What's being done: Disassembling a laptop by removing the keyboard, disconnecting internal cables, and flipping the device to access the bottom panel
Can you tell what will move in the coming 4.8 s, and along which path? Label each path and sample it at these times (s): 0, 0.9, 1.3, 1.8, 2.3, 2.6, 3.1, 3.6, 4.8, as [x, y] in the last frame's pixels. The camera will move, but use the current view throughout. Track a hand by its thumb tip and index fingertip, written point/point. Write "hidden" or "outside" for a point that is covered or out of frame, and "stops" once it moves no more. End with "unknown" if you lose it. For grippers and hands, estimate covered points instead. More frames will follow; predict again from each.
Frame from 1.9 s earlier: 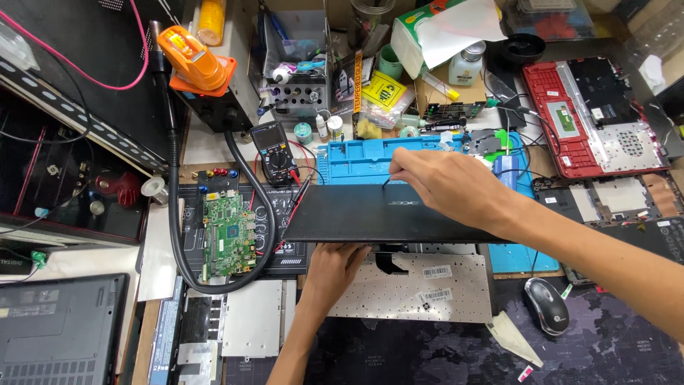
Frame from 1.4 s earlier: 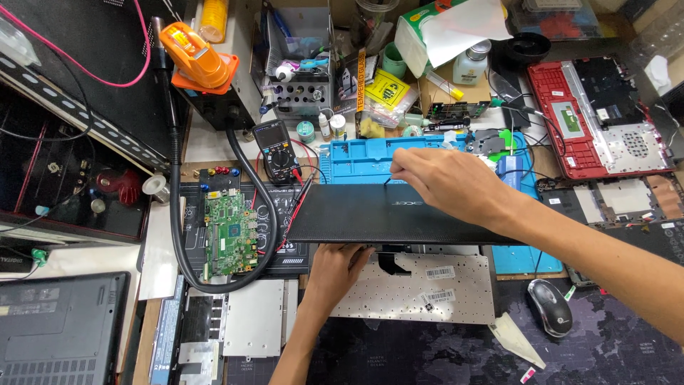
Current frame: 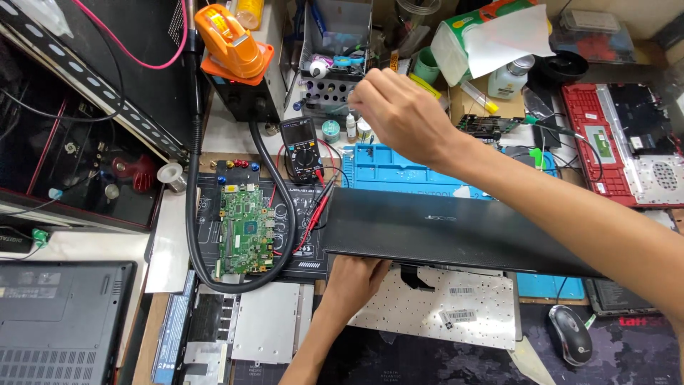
black Acer laptop: [444, 241] [443, 245] [444, 247] [443, 247] [439, 244] [430, 246] stops
silver-backed laptop keyboard: [436, 307] [424, 302] [423, 302] [428, 304] [434, 304] [441, 304] [443, 307] [445, 317] outside
thin metal pry tool: [340, 107] [324, 70] hidden hidden hidden hidden hidden hidden hidden
left hand: [387, 259]/[384, 257] [384, 260]/[381, 255] [382, 260]/[379, 256] [384, 259]/[380, 256] [386, 256]/[384, 262] [391, 259]/[384, 262] [411, 284]/[401, 256] [418, 316]/[415, 269] outside/[239, 354]
right hand: [357, 99]/[364, 107] [326, 89]/[332, 94] [334, 89]/[340, 93] [346, 93]/[339, 94] [338, 118]/[340, 117] [382, 202]/[385, 198] [444, 346]/[439, 329] [430, 351]/[431, 283] [297, 365]/[278, 331]

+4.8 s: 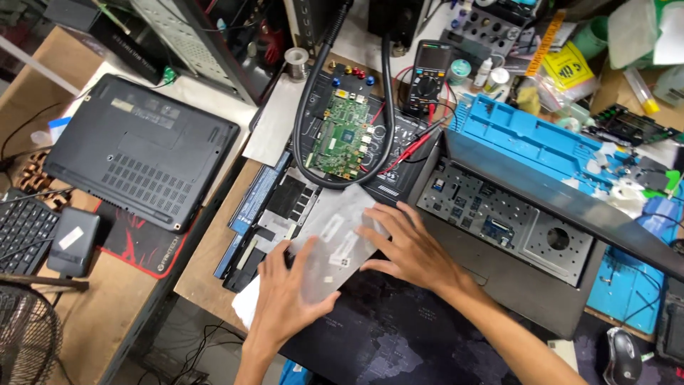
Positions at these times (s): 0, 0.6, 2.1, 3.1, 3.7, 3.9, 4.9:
black Acer laptop: [513, 230] [513, 230] [515, 221] [511, 221] [513, 216] [514, 224] [497, 235]
silver-backed laptop keyboard: [315, 251] [277, 244] [291, 229] stops
left hand: [337, 296]/[316, 236] [306, 258]/[271, 221] [514, 231]/[495, 215] [512, 227]/[511, 204] [505, 226]/[512, 203] [508, 246]/[512, 213] [469, 300]/[478, 281]
right hand: [361, 267]/[357, 231] [348, 241]/[344, 219] [599, 248]/[618, 241] [655, 174]/[663, 163] [671, 154]/[677, 149] [647, 200]/[652, 189] [513, 304]/[518, 294]

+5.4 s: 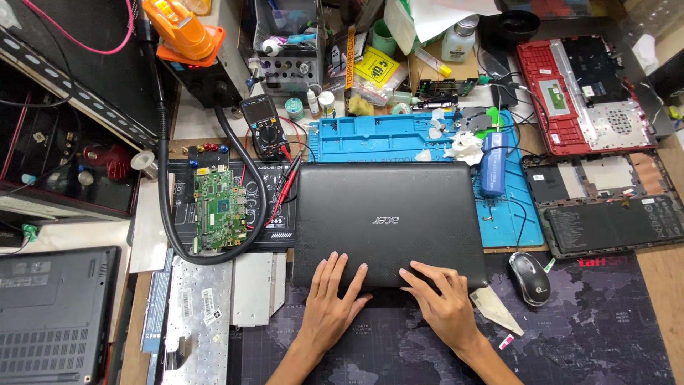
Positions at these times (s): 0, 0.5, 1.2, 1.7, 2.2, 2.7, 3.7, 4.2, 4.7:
black Acer laptop: [389, 226] [387, 226] [392, 213] [409, 157] [406, 140] [398, 128] [392, 227] [390, 228] [386, 229]
left hand: [371, 293]/[365, 266] [355, 279]/[361, 263] [364, 266]/[358, 248] [348, 167]/[281, 133] [302, 157]/[287, 136] [308, 137]/[287, 114] [315, 179]/[300, 166] [314, 180]/[300, 170] [314, 182]/[300, 174]
right hand: [408, 287]/[403, 272] [406, 290]/[402, 273] [429, 278]/[441, 255] [507, 169]/[529, 139] [508, 133]/[525, 113] [486, 125]/[511, 103] [466, 182]/[484, 169] [461, 184]/[477, 168] [457, 189]/[471, 173]

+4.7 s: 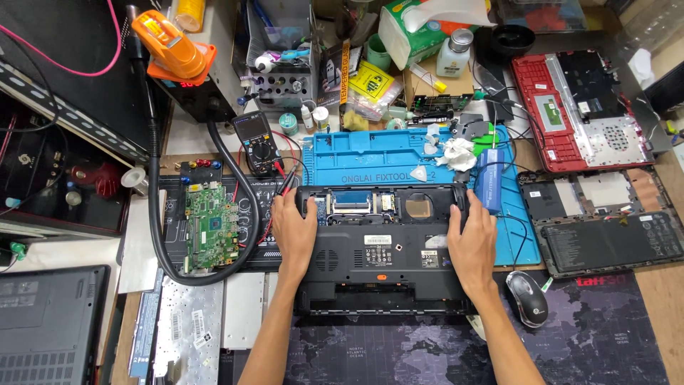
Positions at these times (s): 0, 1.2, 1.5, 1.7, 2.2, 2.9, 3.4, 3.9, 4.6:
black screwdriver with blue cap: [250, 96] [250, 96] [250, 96] [250, 96] [250, 96] [259, 95] [412, 96] [500, 178] [481, 191]
left hand: [309, 200]/[295, 191] [309, 207]/[314, 188] [308, 209]/[314, 190] [308, 209]/[314, 190] [312, 207]/[312, 189] [295, 218]/[292, 181] [302, 198]/[299, 183] [328, 200]/[322, 189] [348, 211]/[350, 198]
right hand: [454, 208]/[468, 191] [442, 211]/[453, 196] [439, 211]/[446, 199] [421, 206]/[426, 196] [298, 147]/[271, 131] [269, 122]/[237, 96] [399, 121]/[409, 85] [490, 179]/[507, 167] [470, 196]/[517, 184]

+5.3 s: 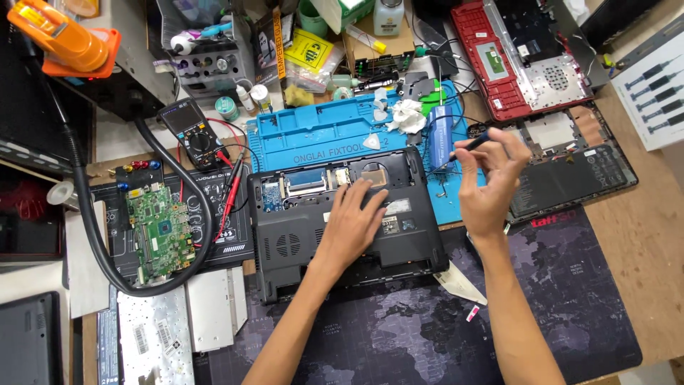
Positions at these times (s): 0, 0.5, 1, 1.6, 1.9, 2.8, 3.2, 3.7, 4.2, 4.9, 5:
black screwdriver with blue cap: [468, 148] [459, 146] [447, 145] [448, 144] [446, 144] [458, 133] [452, 138] [455, 146] [456, 137] [457, 144] [456, 146]
left hand: [385, 212]/[386, 193] [390, 207]/[391, 192] [410, 178]/[411, 166] stops
right hand: [462, 147]/[495, 128] [446, 143]/[483, 127] [444, 138]/[465, 124] [441, 140]/[466, 126] [437, 143]/[460, 128] [460, 129]/[481, 105] [451, 135]/[468, 115] [450, 140]/[475, 126] [450, 136]/[472, 118] [457, 139]/[477, 126] [458, 139]/[475, 127]

